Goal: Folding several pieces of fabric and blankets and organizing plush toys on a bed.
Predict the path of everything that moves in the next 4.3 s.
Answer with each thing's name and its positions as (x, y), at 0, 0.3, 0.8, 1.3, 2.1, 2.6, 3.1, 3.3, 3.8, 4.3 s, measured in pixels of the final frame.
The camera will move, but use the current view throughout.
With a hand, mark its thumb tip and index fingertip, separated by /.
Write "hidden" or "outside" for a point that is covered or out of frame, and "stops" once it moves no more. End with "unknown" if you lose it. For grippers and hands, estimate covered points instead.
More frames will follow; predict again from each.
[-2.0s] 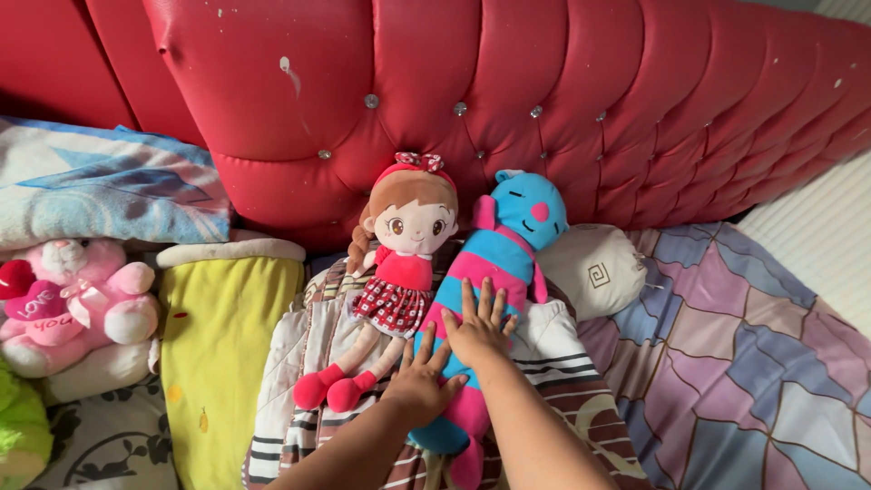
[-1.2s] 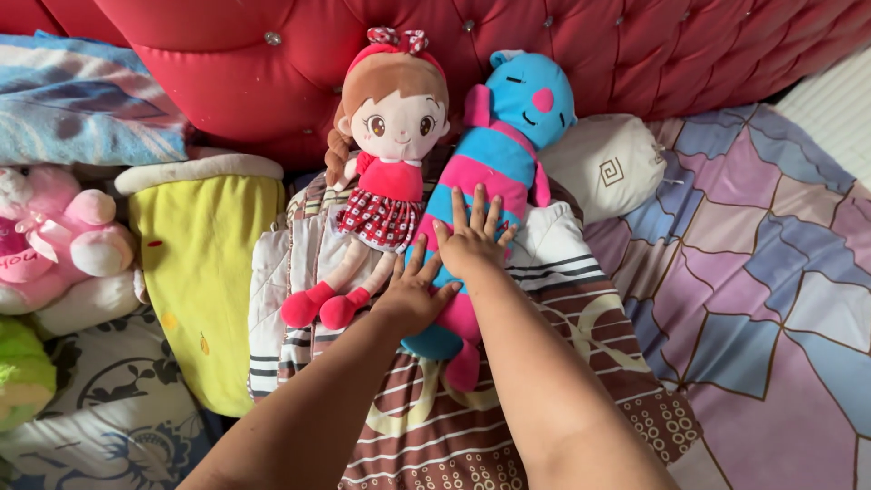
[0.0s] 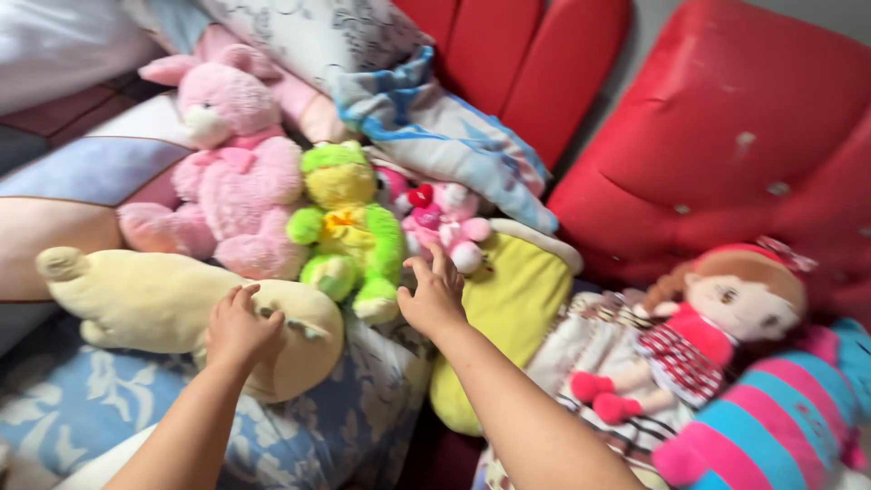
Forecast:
pale yellow dinosaur plush: (204, 313) (185, 323) (177, 326) (295, 290) (819, 342) outside (853, 439) (864, 447) (870, 479) (870, 479)
left hand: (282, 315)/(258, 288) (255, 354)/(232, 296) (221, 404)/(241, 306) (313, 335)/(308, 245) (731, 393)/(751, 333) (779, 419)/(789, 384) (678, 437)/(688, 390) (676, 435)/(689, 391) (669, 427)/(686, 387) (680, 443)/(688, 395)
right hand: (401, 292)/(407, 266) (325, 323)/(329, 291) (293, 368)/(291, 317) (396, 295)/(406, 260) outside outside (780, 446)/(863, 450) (749, 427)/(804, 420) (732, 423)/(780, 417) (725, 431)/(772, 419)

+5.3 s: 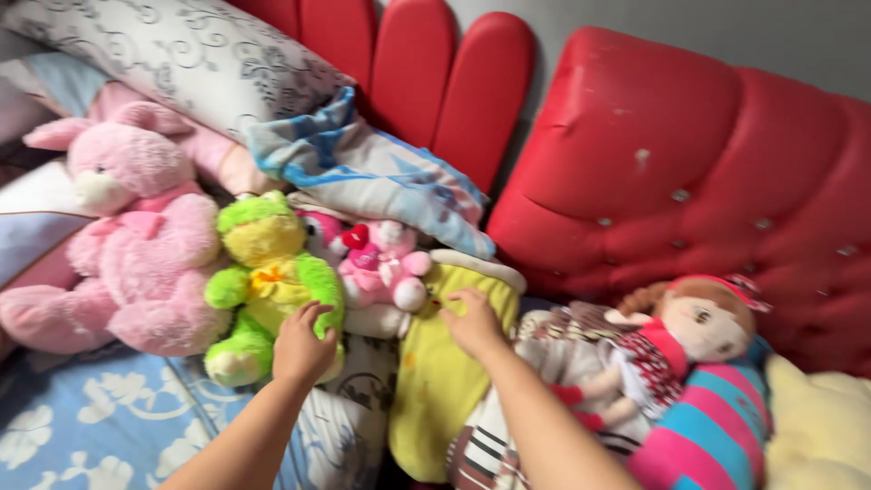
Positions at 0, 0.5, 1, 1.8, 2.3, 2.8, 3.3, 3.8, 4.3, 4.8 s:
green frog plush: (272, 286) (272, 286) (278, 303) (448, 286) (542, 307) (540, 309) (526, 291) stops
large pink rabbit plush: (136, 245) (136, 245) (136, 245) (136, 245) (136, 245) (136, 245) (136, 245) (136, 245) (136, 245) (163, 267)
left hand: (334, 333)/(336, 310) (270, 369)/(239, 350) (266, 377)/(242, 353) (398, 353)/(400, 332) (541, 358)/(512, 295) (520, 350)/(509, 307) (518, 359)/(500, 314) (334, 314)/(322, 292) (210, 348)/(159, 309) (215, 349)/(181, 308)
right hand: (445, 310)/(453, 299) (335, 335)/(333, 317) (306, 339)/(314, 299) (492, 299)/(507, 289) (558, 349)/(589, 310) (527, 343)/(542, 301) (525, 349)/(543, 305) (415, 310)/(422, 272) (224, 321)/(239, 276) (194, 288)/(203, 254)

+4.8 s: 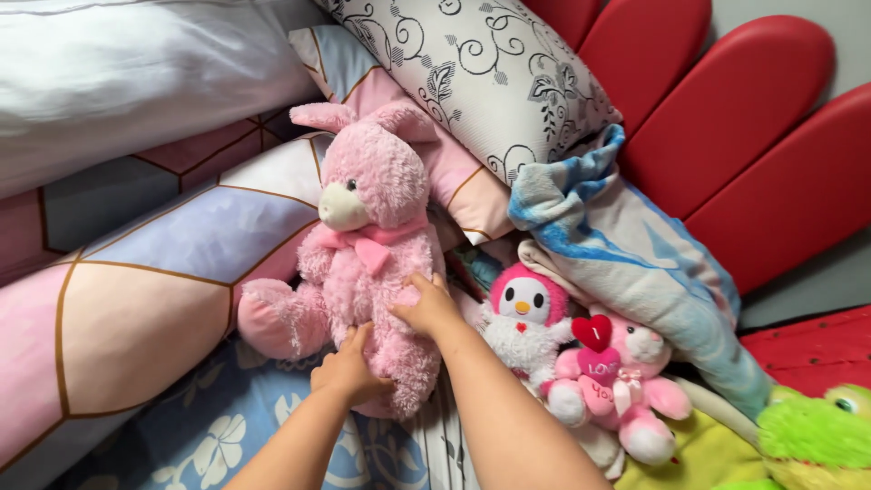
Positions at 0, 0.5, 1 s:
large pink rabbit plush: (370, 272) (375, 290) (358, 314)
left hand: (392, 389)/(366, 319) (398, 394)/(372, 330) (394, 400)/(374, 349)
right hand: (387, 304)/(404, 265) (420, 320)/(416, 309) (420, 380)/(424, 341)

